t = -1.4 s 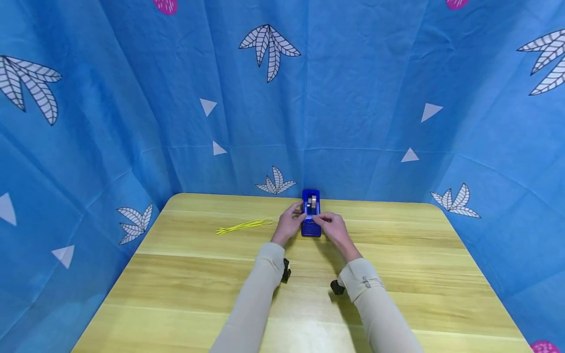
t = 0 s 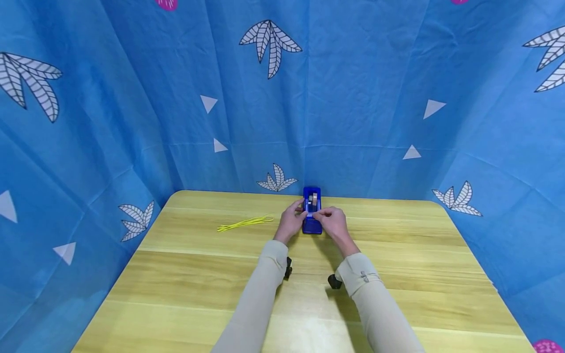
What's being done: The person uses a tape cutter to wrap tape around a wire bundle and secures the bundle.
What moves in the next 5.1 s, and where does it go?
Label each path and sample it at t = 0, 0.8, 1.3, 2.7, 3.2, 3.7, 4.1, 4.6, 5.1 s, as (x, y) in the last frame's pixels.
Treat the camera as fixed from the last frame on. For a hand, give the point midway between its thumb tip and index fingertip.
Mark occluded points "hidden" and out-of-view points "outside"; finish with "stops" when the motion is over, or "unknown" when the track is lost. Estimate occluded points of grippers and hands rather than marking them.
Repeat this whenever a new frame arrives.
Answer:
right hand: (316, 213) (316, 212) (316, 213) (317, 217) (317, 220) (318, 224) (317, 226) stops

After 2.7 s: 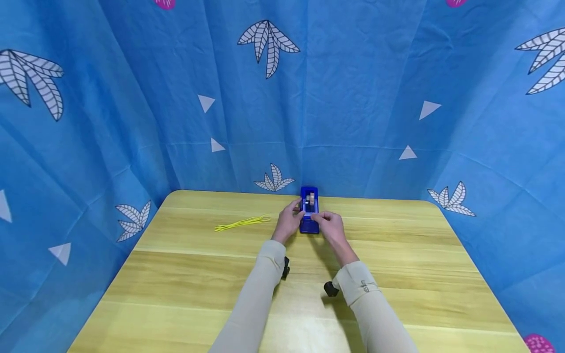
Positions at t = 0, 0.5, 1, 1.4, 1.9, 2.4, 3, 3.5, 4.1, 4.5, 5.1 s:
clear tape strip: (312, 209) (312, 211) (313, 213) (312, 214) (313, 215) (313, 216) (314, 217) (313, 219) stops
right hand: (314, 217) (314, 220) (315, 224) (314, 226) (314, 228) (315, 231) (315, 234) (313, 238) (314, 241) stops

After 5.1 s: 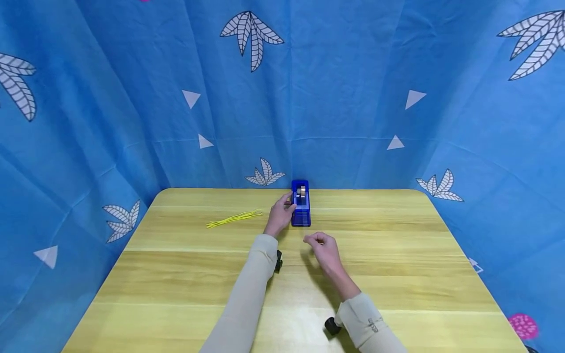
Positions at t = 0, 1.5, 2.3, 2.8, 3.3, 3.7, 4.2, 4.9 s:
clear tape strip: (305, 217) (305, 225) (304, 228) (302, 233) (301, 236) (302, 239) (304, 242) (306, 244)
right hand: (307, 238) (307, 252) (305, 261) (302, 269) (301, 275) (303, 280) (307, 285) (308, 290)

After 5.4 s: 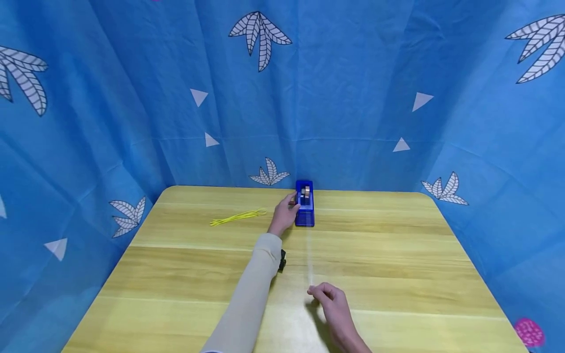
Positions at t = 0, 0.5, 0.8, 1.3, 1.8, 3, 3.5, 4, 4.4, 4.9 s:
left hand: (299, 196) (299, 196) (300, 196) (300, 197) (298, 198) (240, 204) (232, 215) (232, 222) stops

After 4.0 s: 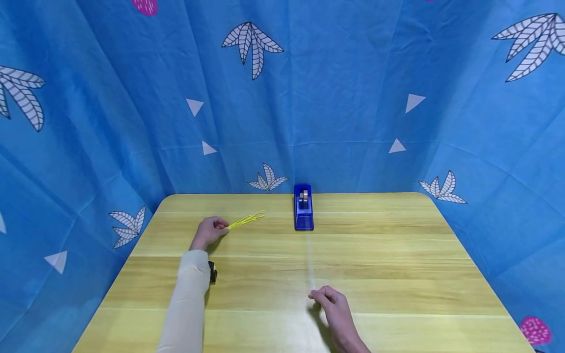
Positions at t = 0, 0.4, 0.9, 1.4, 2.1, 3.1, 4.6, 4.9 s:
yellow wire bundle: (238, 223) (238, 223) (239, 223) (239, 223) (239, 224) (252, 232) (307, 268) (314, 276)
left hand: (231, 228) (231, 228) (232, 228) (231, 227) (233, 227) (243, 233) (292, 266) (299, 273)

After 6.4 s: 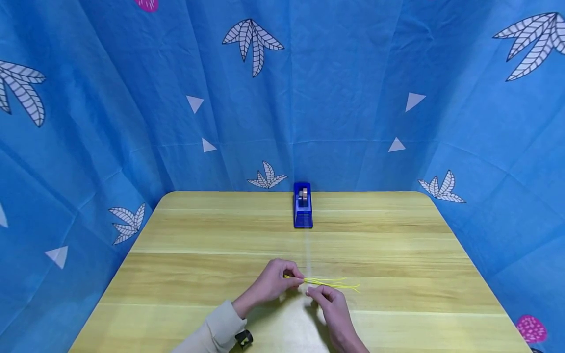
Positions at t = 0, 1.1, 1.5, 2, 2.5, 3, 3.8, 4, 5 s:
right hand: (308, 290) (307, 289) (307, 289) (308, 289) (308, 284) (309, 284) (313, 277) (313, 277) (343, 256)

